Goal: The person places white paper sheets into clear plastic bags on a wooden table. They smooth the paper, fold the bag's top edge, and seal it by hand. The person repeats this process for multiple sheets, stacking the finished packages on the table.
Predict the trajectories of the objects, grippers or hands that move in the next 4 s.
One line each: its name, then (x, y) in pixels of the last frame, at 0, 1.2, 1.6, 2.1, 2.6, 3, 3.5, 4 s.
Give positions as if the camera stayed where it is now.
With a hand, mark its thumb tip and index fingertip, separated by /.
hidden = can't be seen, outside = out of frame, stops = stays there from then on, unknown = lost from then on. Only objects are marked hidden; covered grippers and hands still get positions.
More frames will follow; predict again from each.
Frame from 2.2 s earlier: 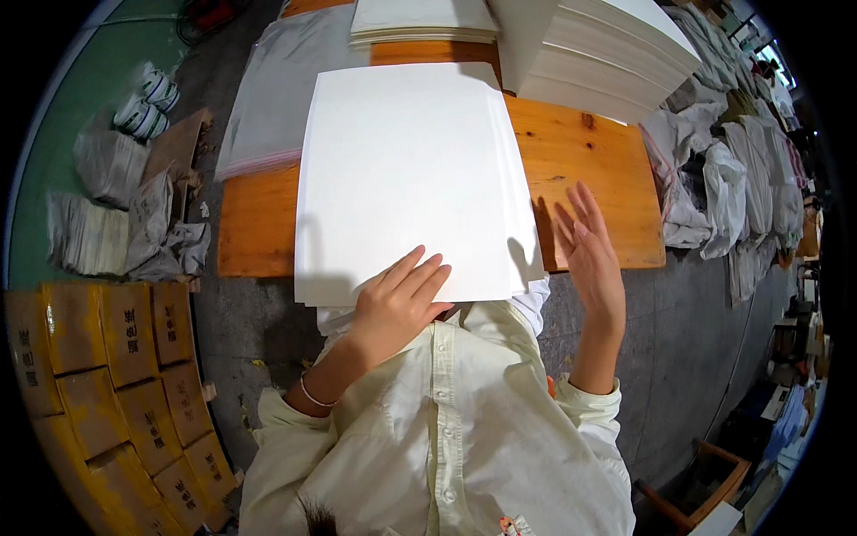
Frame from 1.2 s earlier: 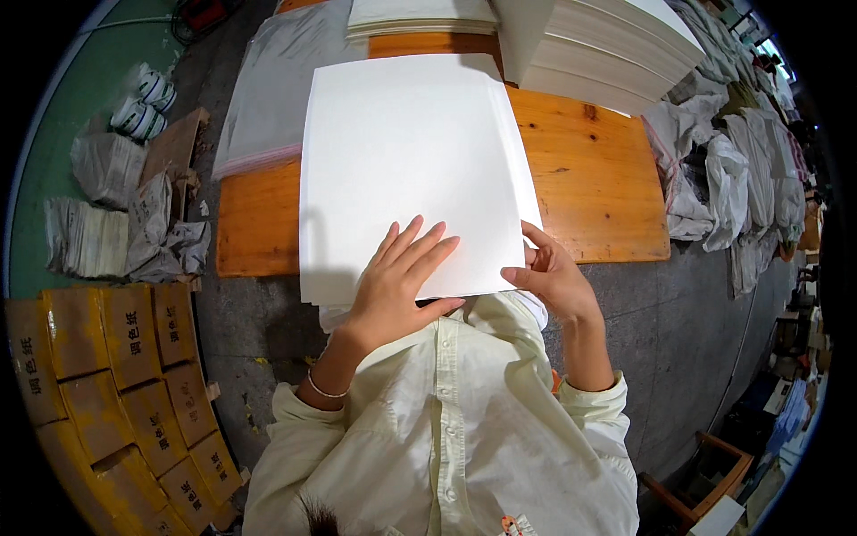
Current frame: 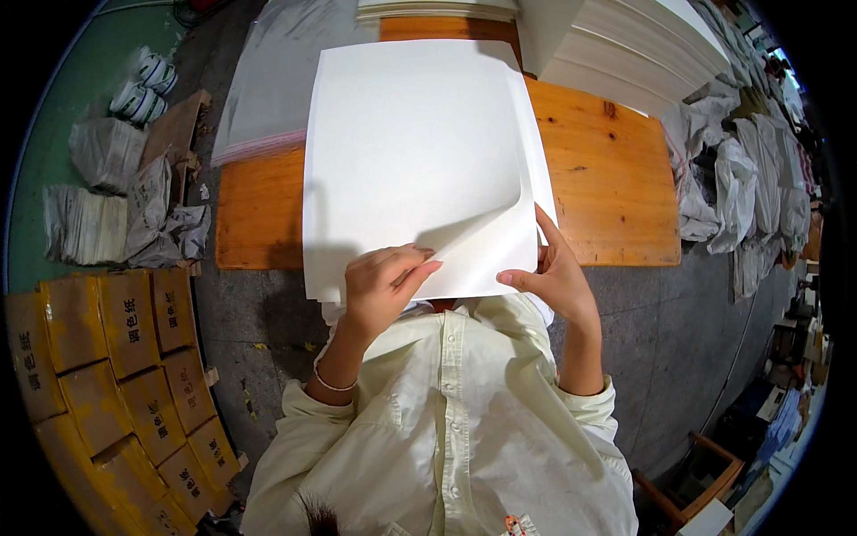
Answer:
left hand: (434, 262)/(423, 257) (439, 284)/(455, 255) (436, 279)/(443, 246) (454, 302)/(462, 255) (431, 281)/(445, 250) (446, 295)/(454, 252) (454, 305)/(461, 258) (445, 289)/(462, 256)

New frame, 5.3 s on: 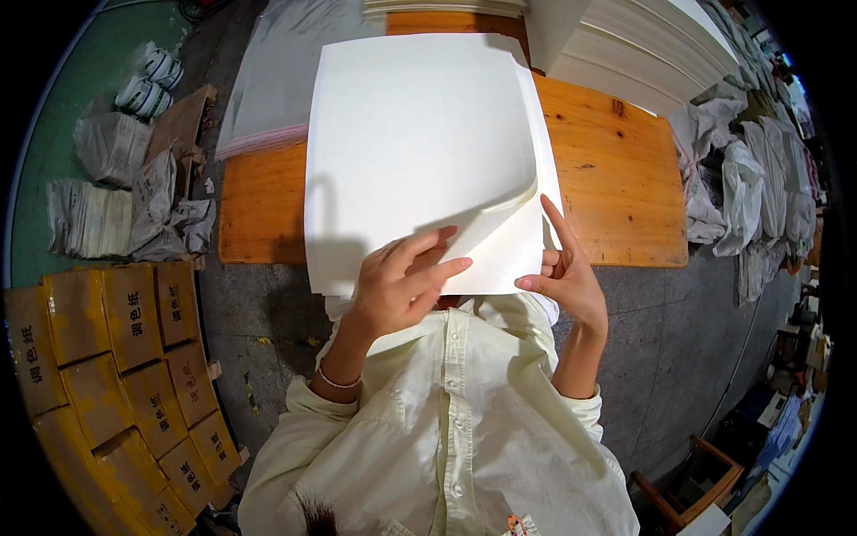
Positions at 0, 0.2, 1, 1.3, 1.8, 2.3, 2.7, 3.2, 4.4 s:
left hand: (450, 286)/(464, 259) (458, 301)/(470, 263) (456, 296)/(476, 262) (454, 298)/(467, 258) (448, 302)/(466, 257) (436, 274)/(459, 254) (455, 296)/(466, 267) (439, 273)/(442, 260) (458, 302)/(466, 269)

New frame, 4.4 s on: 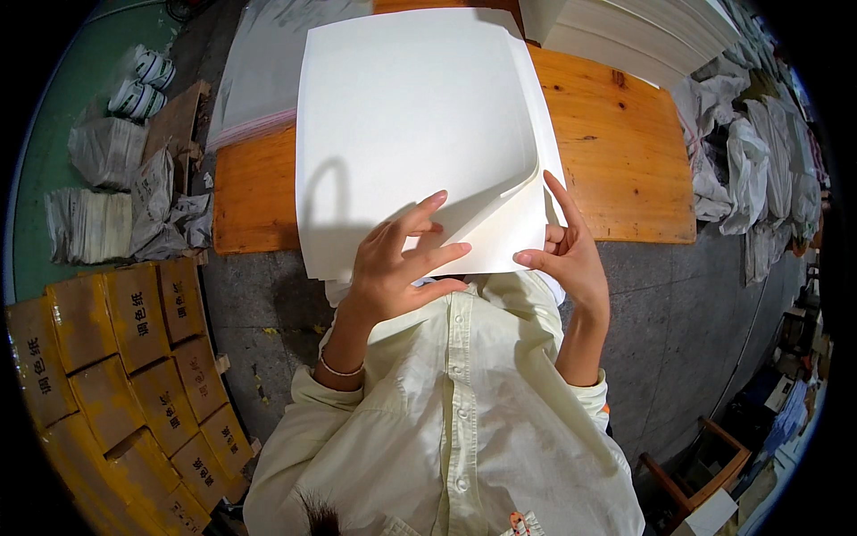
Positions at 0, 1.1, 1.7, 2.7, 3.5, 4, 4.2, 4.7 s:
left hand: (459, 282)/(465, 247) (457, 280)/(461, 247) (451, 268)/(465, 246) (461, 280)/(467, 244) (459, 283)/(468, 239) (444, 250)/(465, 235) (458, 270)/(473, 243) (443, 244)/(464, 233)

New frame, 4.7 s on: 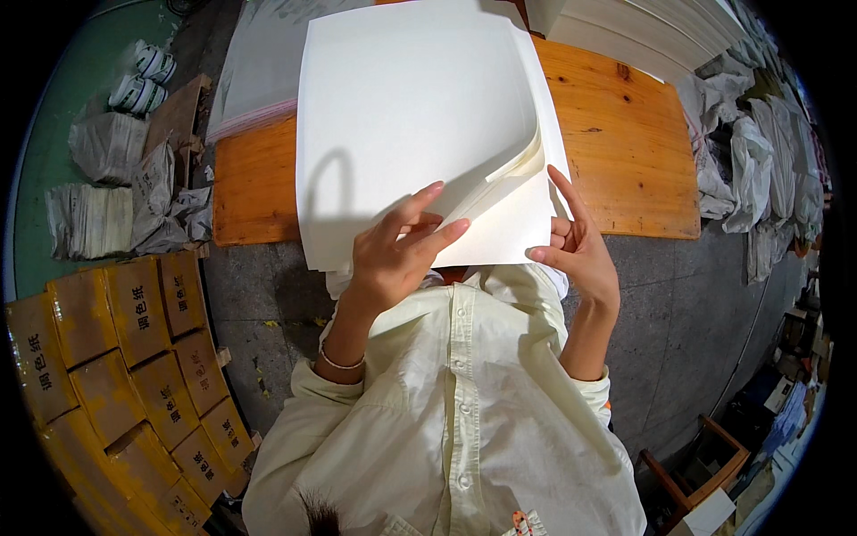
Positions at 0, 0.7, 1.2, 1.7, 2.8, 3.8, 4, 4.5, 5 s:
bunch of white paper sheets: (415, 121) (414, 121) (415, 121) (414, 122) (416, 124) (409, 116) (425, 58) outside outside
left hand: (445, 235)/(467, 224) (453, 245)/(464, 231) (460, 262)/(470, 239) (463, 275)/(465, 239) (430, 243)/(471, 237) (447, 265)/(449, 217) (223, 106)/(205, 83) (212, 16)/outside (308, 66)/(332, 37)
right hand: (528, 251)/(549, 173) (525, 248)/(550, 172) (523, 251)/(547, 175) (521, 248)/(544, 178) (528, 251)/(547, 173) (507, 122)/(507, 90) (575, 118)/(575, 74) (626, 125)/(636, 87) (692, 132)/(683, 80)

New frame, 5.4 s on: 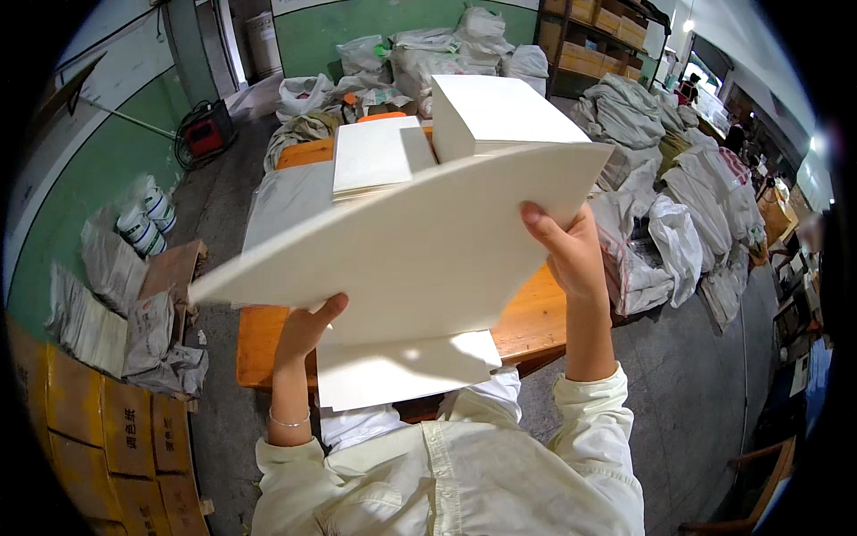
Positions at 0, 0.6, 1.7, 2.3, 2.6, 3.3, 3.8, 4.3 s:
bunch of white paper sheets: (422, 255) (412, 219) (446, 217) (443, 342) (453, 371) (464, 375) (466, 377) (475, 367)
clear plastic bag with red strip: (292, 208) (292, 208) (292, 208) (292, 208) (292, 208) (288, 235) (285, 234) (267, 256)
left hand: (343, 294)/(336, 277) (342, 279)/(340, 256) (360, 239)/(359, 225) (291, 251)/(275, 229) (296, 266)/(276, 248) (272, 288)/(285, 265) (271, 279)/(271, 277) (239, 256)/(238, 259)
right hand: (526, 212)/(517, 201) (513, 192)/(505, 180) (596, 168)/(657, 137) (548, 349)/(540, 345) (556, 390)/(549, 391) (563, 392)/(555, 389) (568, 392)/(561, 389) (574, 389)/(568, 381)

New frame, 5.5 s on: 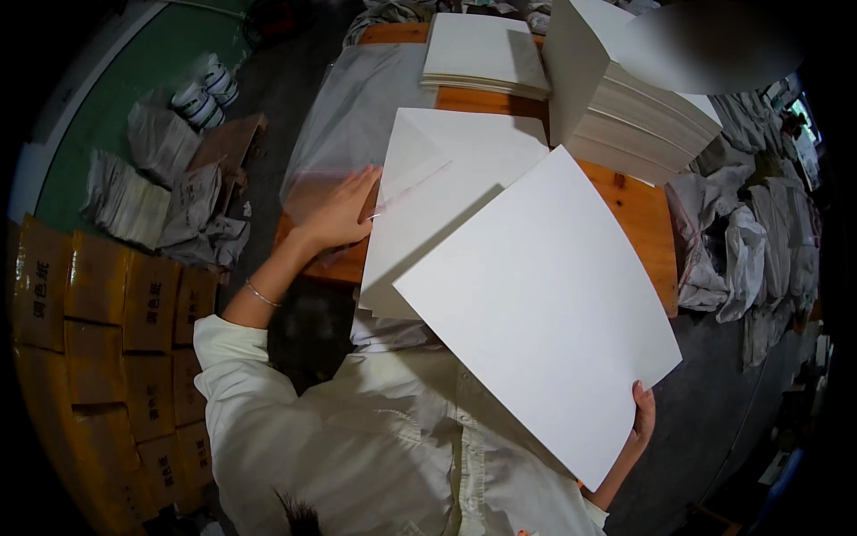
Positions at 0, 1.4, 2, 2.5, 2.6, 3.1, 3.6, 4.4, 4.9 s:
bunch of white paper sheets: (546, 308) (547, 309) (554, 328) (510, 353) (510, 351) (508, 318) (506, 309) (496, 293) (496, 293)
clear plastic bag with red strip: (362, 141) (397, 100) (420, 150) (424, 168) (426, 169) (424, 168) (417, 169) (410, 160) (413, 160)
clear plastic bag with red strip: (359, 105) (403, 92) (410, 96) stops
left hand: (371, 217)/(378, 171) (365, 158)/(364, 151) (438, 233)/(438, 206) (426, 226)/(428, 199) (425, 222)/(428, 203) (425, 204)/(429, 197) (379, 246)/(394, 222) (413, 223)/(420, 207) (404, 220)/(412, 211)
right hand: (643, 381)/(633, 364) (636, 382)/(631, 365) (635, 392)/(629, 375) (620, 383)/(612, 372) (622, 379)/(613, 369) (622, 356)/(612, 348) (609, 360)/(600, 352) (593, 354)/(581, 348) (589, 353)/(580, 344)

